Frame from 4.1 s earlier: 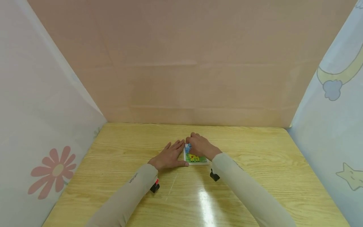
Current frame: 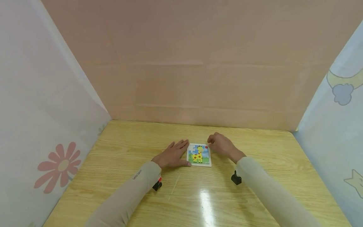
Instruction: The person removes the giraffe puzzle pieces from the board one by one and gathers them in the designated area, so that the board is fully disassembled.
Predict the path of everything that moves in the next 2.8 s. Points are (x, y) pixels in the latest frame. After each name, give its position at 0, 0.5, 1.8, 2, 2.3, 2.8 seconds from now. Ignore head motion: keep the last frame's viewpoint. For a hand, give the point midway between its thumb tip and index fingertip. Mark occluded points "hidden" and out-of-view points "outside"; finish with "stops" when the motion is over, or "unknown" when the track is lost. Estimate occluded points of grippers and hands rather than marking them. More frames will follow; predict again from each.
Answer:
right hand: (212, 146) (205, 150) (201, 150) stops

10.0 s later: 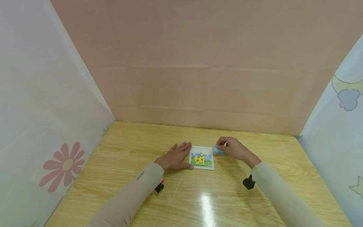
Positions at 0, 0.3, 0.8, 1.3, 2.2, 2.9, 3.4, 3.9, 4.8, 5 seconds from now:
blue corner puzzle piece with red sun: (218, 149) (227, 148) (240, 149) (241, 153) stops
right hand: (221, 149) (230, 148) (243, 150) (245, 153) (244, 152) (241, 150) (225, 148) (211, 152) (198, 158) (198, 158)

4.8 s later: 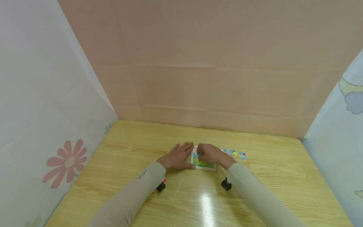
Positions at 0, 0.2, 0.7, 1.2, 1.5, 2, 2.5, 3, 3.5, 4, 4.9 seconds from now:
blue puzzle piece with yellow giraffe tail: (196, 157) (196, 157) (197, 157) (197, 155) (197, 155) (198, 155) (197, 156) (197, 156) (197, 156) (198, 156) (216, 155)
right hand: (200, 158) (200, 159) (200, 159) (199, 158) (198, 159) (199, 161) (199, 160) (199, 161) (199, 158) (200, 156) (220, 155)

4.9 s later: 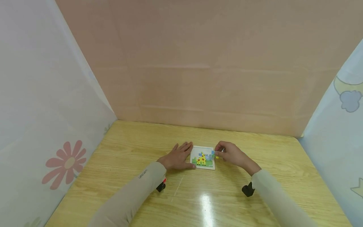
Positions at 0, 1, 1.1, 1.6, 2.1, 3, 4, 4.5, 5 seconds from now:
blue puzzle piece with yellow giraffe tail: (214, 154) (223, 159) (223, 160) (223, 160) hidden hidden hidden hidden hidden
yellow giraffe body puzzle piece: (202, 157) (202, 157) (202, 157) (202, 157) (202, 157) (202, 157) (202, 155) (202, 156) (210, 157)
right hand: (218, 154) (228, 161) (228, 161) (226, 161) (215, 157) (205, 160) (204, 158) (203, 154) (214, 155)

